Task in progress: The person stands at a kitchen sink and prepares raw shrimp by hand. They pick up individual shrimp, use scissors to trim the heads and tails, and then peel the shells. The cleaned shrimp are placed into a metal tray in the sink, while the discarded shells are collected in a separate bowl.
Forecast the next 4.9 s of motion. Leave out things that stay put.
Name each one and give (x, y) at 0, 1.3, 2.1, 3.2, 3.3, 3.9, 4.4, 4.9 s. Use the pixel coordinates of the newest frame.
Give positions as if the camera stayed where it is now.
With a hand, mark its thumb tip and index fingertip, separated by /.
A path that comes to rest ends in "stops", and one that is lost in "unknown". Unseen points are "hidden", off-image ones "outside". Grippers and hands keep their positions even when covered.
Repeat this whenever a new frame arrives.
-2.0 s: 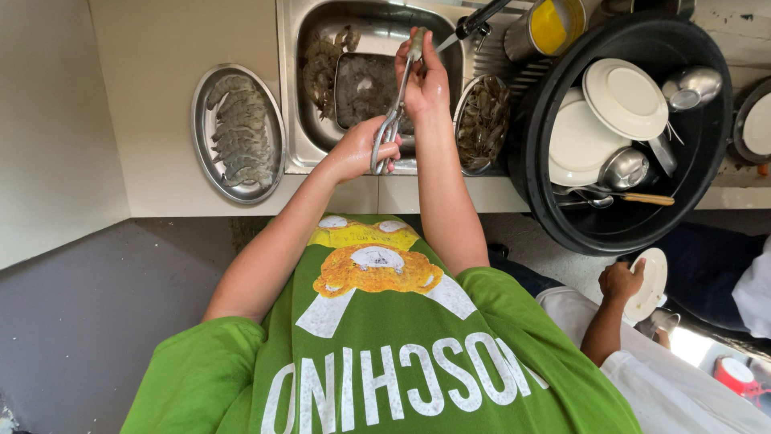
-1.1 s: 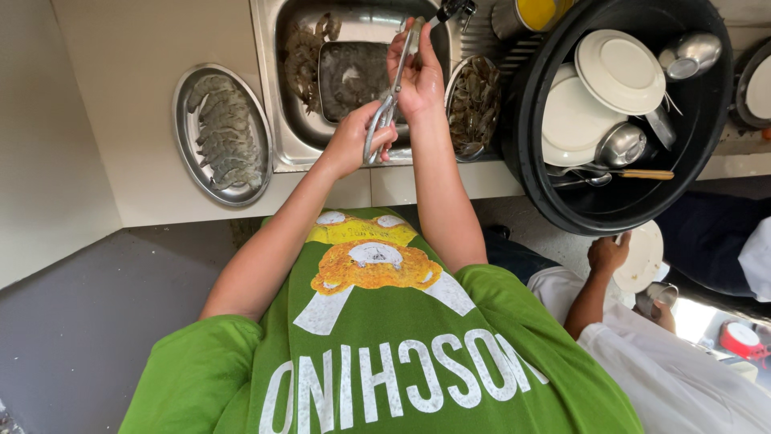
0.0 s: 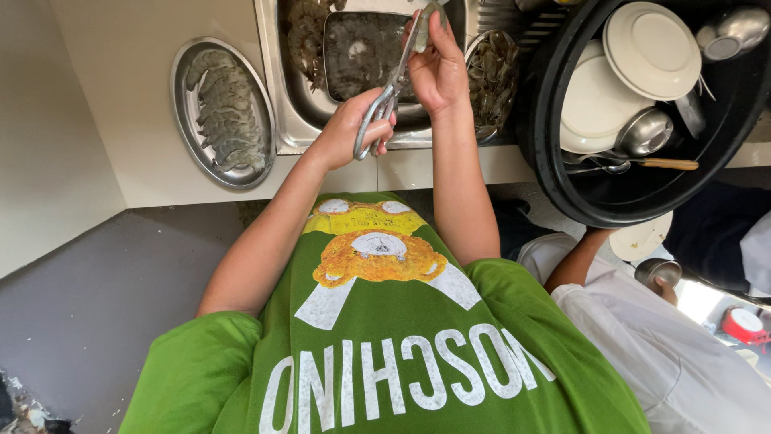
metal scissors: (390, 87) (389, 100) (385, 107) (379, 112) (378, 114) (375, 118) stops
raw shrimp: (424, 27) (434, 47) (429, 55) (422, 55) stops
left hand: (391, 126)/(390, 121) (387, 142)/(385, 139) (378, 148)/(375, 148) (369, 156)/(374, 153) (369, 156)/(373, 152) (364, 161)/(369, 157) stops
right hand: (440, 19)/(429, 9) (440, 42)/(420, 41) (437, 54)/(427, 52) (436, 45)/(415, 49) (435, 45)/(415, 49) (440, 44)/(421, 40) stops

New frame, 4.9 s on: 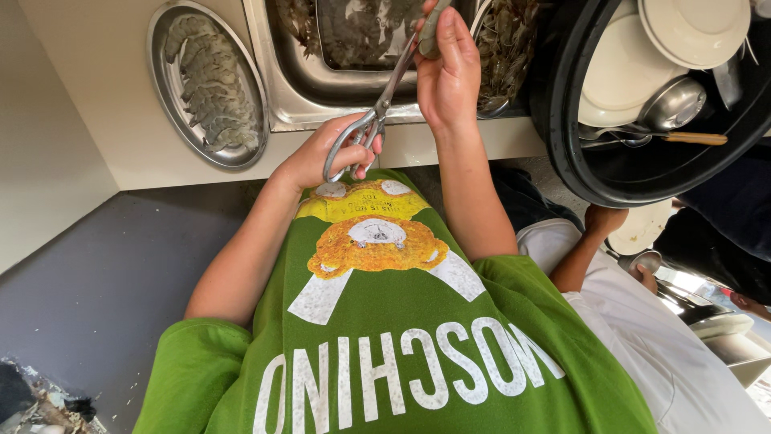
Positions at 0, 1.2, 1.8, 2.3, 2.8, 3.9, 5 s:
metal scissors: (379, 107) (389, 91) (388, 92) (403, 89) (416, 82) (422, 86) (417, 98)
raw shrimp: (430, 29) (435, 22) (433, 21) (449, 25) (451, 47) (459, 57) (459, 72)
left hand: (369, 155)/(374, 150) (377, 141)/(382, 135) (376, 143)/(381, 137) (399, 132)/(395, 132) (402, 124)/(401, 121) (406, 129)/(403, 128) (397, 134)/(394, 132)
right hand: (452, 21)/(432, 11) (446, 25)/(432, 24) (445, 24)/(432, 20) (458, 23)/(442, 16) (466, 34)/(450, 36) (480, 41)/(462, 39) (478, 62)/(456, 64)

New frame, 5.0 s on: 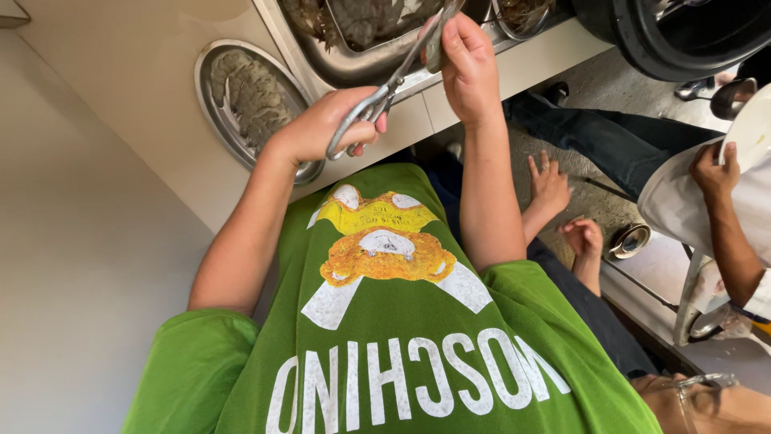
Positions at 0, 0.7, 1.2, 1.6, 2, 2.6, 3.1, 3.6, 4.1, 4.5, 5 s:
metal scissors: (390, 87) (417, 90) (413, 87) (393, 84) (322, 48) (303, 28) hidden hidden hidden hidden hidden
raw shrimp: (435, 41) (456, 38) (449, 36) (436, 27) outside outside outside outside outside outside outside
left hand: (376, 132)/(376, 128) (395, 137)/(380, 113) (394, 130)/(382, 122) (393, 121)/(382, 117) (367, 80)/(359, 90) (343, 42)/(320, 48) outside outside outside outside outside
right hand: (452, 24)/(430, 32) (476, 23)/(449, 28) (464, 20)/(440, 32) (447, 3)/(428, 22) outside unknown

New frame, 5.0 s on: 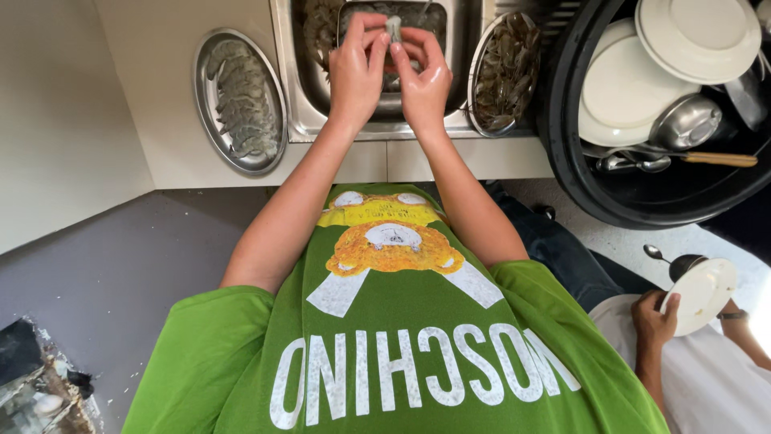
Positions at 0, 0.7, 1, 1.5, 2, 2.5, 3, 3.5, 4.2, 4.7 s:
raw shrimp: (393, 29) (405, 7) (398, 16) (409, 35) (334, 76) (329, 75) (341, 48) (382, 19) (398, 32) (386, 38)
left hand: (384, 34)/(380, 23) (395, 18)/(394, 16) (392, 24)/(390, 21) (390, 26)/(392, 30) (321, 67)/(322, 73) (312, 75)/(315, 77) (330, 37)/(329, 42) (369, 4)/(369, 14) (389, 15)/(386, 25) (376, 26)/(375, 35)
right hand: (395, 44)/(400, 31) (404, 28)/(415, 7) (405, 38)/(409, 21) (421, 44)/(414, 34) (626, 150)/(618, 144) (627, 80)/(617, 82) (364, 42)/(361, 34) (389, 33)/(390, 17) (412, 34)/(401, 22) (404, 30)/(392, 31)

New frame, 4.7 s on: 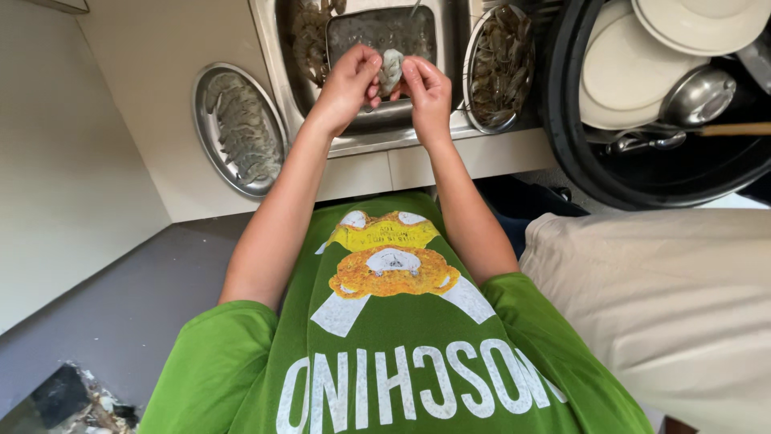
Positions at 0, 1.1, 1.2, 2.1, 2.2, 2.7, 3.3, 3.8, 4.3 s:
raw shrimp: (390, 69) (400, 67) (402, 72) (400, 81) (391, 71) (404, 72) (401, 88) (409, 76) (394, 93)
left hand: (380, 59)/(379, 66) (381, 69)/(380, 71) (383, 71)/(381, 71) (387, 80)/(385, 79) (385, 74)/(384, 72) (344, 46)/(341, 60) (321, 58)/(319, 54) (365, 45)/(371, 59) (367, 69)/(363, 85)
right hand: (407, 62)/(395, 62) (394, 72)/(401, 61) (399, 75)/(404, 66) (386, 80)/(400, 67) (387, 80)/(397, 67) (425, 80)/(429, 73) (432, 85)/(434, 81) (431, 85)/(428, 83) (419, 99)/(420, 97)

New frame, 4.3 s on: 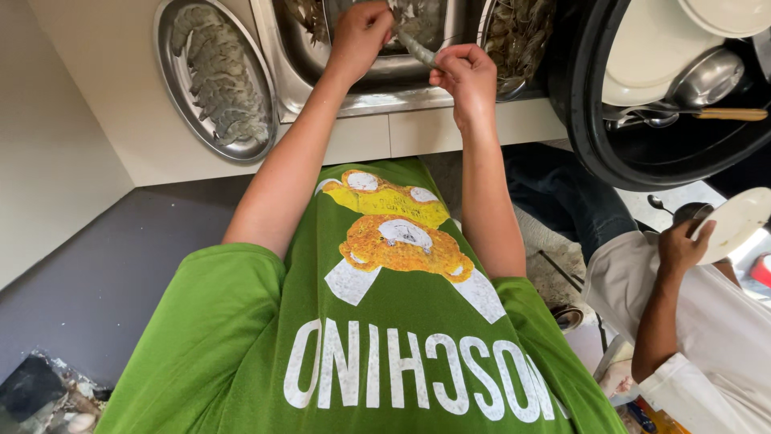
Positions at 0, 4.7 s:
left hand: (387, 17)/(381, 36) outside
right hand: (444, 55)/(445, 54) outside

